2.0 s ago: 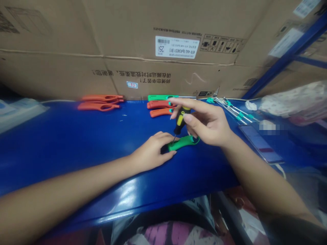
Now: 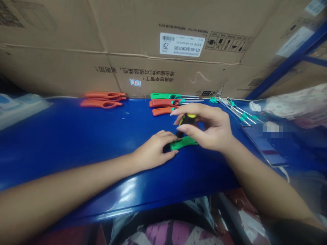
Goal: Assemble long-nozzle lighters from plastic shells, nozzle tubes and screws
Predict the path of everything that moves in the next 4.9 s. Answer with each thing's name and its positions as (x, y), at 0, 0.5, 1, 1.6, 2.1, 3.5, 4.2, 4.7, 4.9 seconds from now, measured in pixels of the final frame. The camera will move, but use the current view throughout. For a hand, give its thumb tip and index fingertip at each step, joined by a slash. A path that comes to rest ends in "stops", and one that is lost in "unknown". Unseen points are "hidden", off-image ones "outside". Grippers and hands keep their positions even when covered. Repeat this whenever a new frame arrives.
black and yellow screwdriver: (185, 122) (193, 122) (186, 120) (185, 122) (187, 122) (192, 120) (194, 123) (195, 121) (197, 116)
right hand: (180, 128)/(175, 117) (184, 119)/(180, 115) (188, 113)/(175, 104) (188, 118)/(176, 113) (186, 120)/(180, 116) (191, 116)/(174, 110) (187, 121)/(175, 112) (179, 127)/(177, 119) (182, 121)/(172, 106)

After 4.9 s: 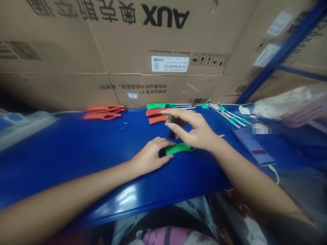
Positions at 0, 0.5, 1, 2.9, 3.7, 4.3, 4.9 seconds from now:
black and yellow screwdriver: (173, 125) (217, 104) hidden (218, 121) stops
green long-nozzle lighter: (180, 148) (168, 139) (164, 114) (161, 115) stops
orange lighter shell half: (101, 115) (101, 115) (101, 115) hidden (152, 149) (159, 140) (162, 157)
orange lighter shell half: (101, 118) (101, 118) (101, 118) hidden (152, 152) (158, 145) (159, 143)
left hand: (172, 155)/(177, 147) (150, 144)/(159, 139) (156, 119)/(157, 115) unknown
right hand: (169, 129)/(161, 117) (212, 103)/(212, 103) (204, 124)/(206, 120) (178, 134)/(171, 130) (165, 154)/(164, 153) (175, 134)/(172, 136) (177, 150)/(184, 148)

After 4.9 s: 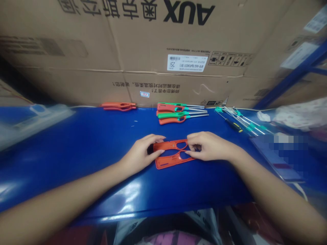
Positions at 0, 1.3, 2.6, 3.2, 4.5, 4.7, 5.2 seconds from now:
orange lighter shell half: (173, 160) (172, 154) (162, 154) stops
orange lighter shell half: (170, 145) (171, 141) (160, 139) stops
left hand: (162, 150)/(166, 140) (165, 159)/(168, 148) (165, 161)/(171, 150) (166, 160)/(170, 153) (161, 151)/(156, 146) (160, 152)/(159, 146) (161, 153)/(164, 149)
right hand: (188, 154)/(196, 153) (183, 149)/(183, 148) (242, 126)/(243, 120) (239, 122)/(243, 120) (185, 140)/(185, 141) stops

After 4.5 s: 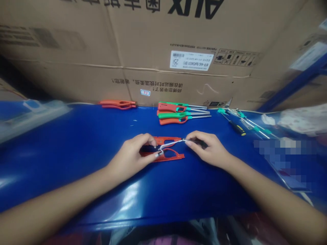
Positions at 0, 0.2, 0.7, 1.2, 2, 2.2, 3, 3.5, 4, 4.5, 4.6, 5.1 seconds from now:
metal nozzle tube with wires: (197, 142) (196, 142) (196, 143) (195, 146) (196, 152) (196, 152) (192, 153) (189, 154) stops
left hand: (161, 154)/(155, 149) (159, 155)/(158, 149) (161, 157)/(164, 152) (159, 155)/(164, 149) (160, 154)/(164, 150) (160, 153)/(163, 151) (159, 156)/(163, 156) (159, 156)/(163, 154) (159, 156)/(163, 154) (160, 158)/(162, 156) (160, 157)/(162, 157) (158, 155)/(161, 153)
right hand: (186, 143)/(186, 143) (185, 143)/(186, 144) (186, 145)/(187, 145) (187, 149)/(187, 146) (188, 154)/(186, 157) (188, 156)/(186, 156) (188, 154)/(186, 155) (178, 158)/(176, 158) (180, 157)/(181, 158) (183, 157)/(182, 160) stops

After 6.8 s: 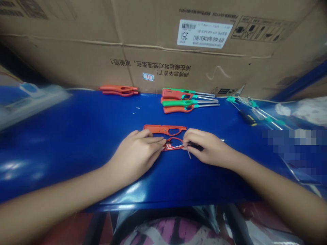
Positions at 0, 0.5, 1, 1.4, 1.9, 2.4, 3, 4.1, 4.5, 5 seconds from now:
left hand: (164, 148)/(167, 144) (163, 145)/(163, 145) (164, 144)/(165, 145) (164, 148)/(162, 147) (166, 149)/(167, 145) (168, 152)/(170, 147) (169, 152)/(173, 143) (166, 149)/(169, 145) (166, 149)/(174, 147) (166, 149)/(174, 148)
right hand: (187, 146)/(187, 150) (187, 146)/(188, 149) (188, 146)/(188, 150) (186, 146)/(187, 149) (183, 156)/(182, 150) (181, 155)/(176, 145) (181, 154)/(179, 148) (189, 143)/(186, 142) (192, 147)/(188, 151) (185, 147)/(178, 147)

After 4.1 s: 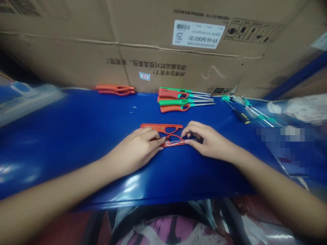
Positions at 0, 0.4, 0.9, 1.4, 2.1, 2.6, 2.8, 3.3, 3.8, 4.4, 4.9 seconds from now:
right hand: (185, 141)/(182, 140) (188, 144)/(184, 148) (181, 145)/(175, 145) (182, 145)/(177, 147) (180, 149)/(177, 147) (181, 147)/(178, 145) (183, 146)/(180, 146) (182, 144)/(178, 143) stops

